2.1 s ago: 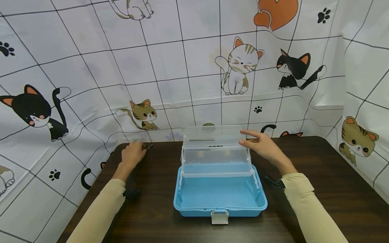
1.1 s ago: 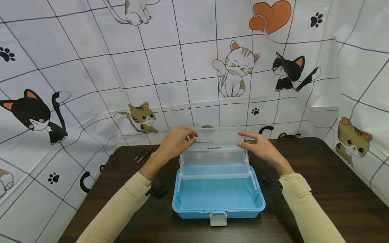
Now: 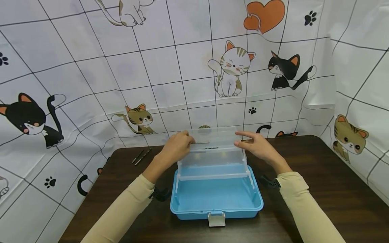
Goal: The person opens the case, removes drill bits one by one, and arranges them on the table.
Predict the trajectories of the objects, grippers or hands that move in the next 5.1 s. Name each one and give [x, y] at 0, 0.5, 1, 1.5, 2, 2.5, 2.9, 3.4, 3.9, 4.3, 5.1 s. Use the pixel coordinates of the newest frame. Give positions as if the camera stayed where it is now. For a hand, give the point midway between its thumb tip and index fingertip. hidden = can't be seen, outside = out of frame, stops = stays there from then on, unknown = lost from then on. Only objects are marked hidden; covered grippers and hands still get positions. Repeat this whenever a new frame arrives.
thin brass-colored drill bit: [199, 142] [200, 144] [201, 145] [200, 143] [191, 138] [173, 133] [161, 136] [155, 145] [150, 151] [148, 151] [148, 152]
left hand: [190, 144] [192, 144] [195, 146] [194, 145] [184, 140] [169, 136] [157, 138] [151, 147] [146, 152] [144, 153] [143, 154]

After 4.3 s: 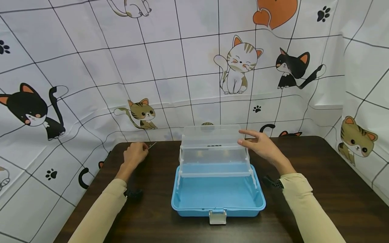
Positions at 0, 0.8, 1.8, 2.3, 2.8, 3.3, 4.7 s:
left hand: [146, 149] [145, 150] [169, 131] [195, 137] [200, 143] [199, 144] [195, 146]

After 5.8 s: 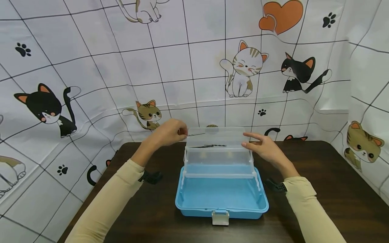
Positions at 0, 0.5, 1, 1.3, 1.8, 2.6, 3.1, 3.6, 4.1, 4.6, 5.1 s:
thin brass-colored drill bit: [194, 135] [177, 130] [167, 142] [162, 146] [158, 148] stops
left hand: [184, 136] [167, 133] [159, 146] [155, 149] [150, 151] [151, 152] [165, 136] [197, 134] [211, 142] stops

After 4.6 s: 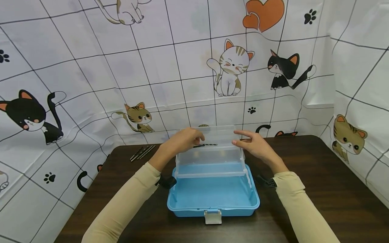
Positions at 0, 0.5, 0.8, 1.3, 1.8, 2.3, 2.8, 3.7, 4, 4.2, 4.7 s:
black twist drill bit: [206, 144] [206, 146] [209, 146] [207, 141] [191, 135] [167, 132] [153, 144] [152, 150] stops
left hand: [200, 142] [201, 144] [202, 145] [197, 142] [183, 137] [161, 136] [149, 148] [148, 154] [149, 150] [155, 143] [182, 139]

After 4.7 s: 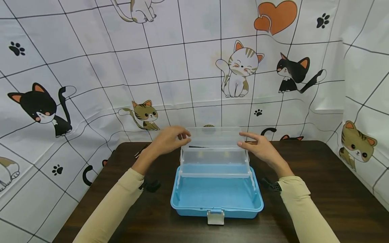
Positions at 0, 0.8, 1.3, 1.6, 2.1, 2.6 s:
black drill bit: [198, 147] [203, 147] [204, 146] [201, 139] [180, 127] [168, 134]
left hand: [188, 138] [196, 147] [196, 146] [193, 140] [174, 131] [162, 138]

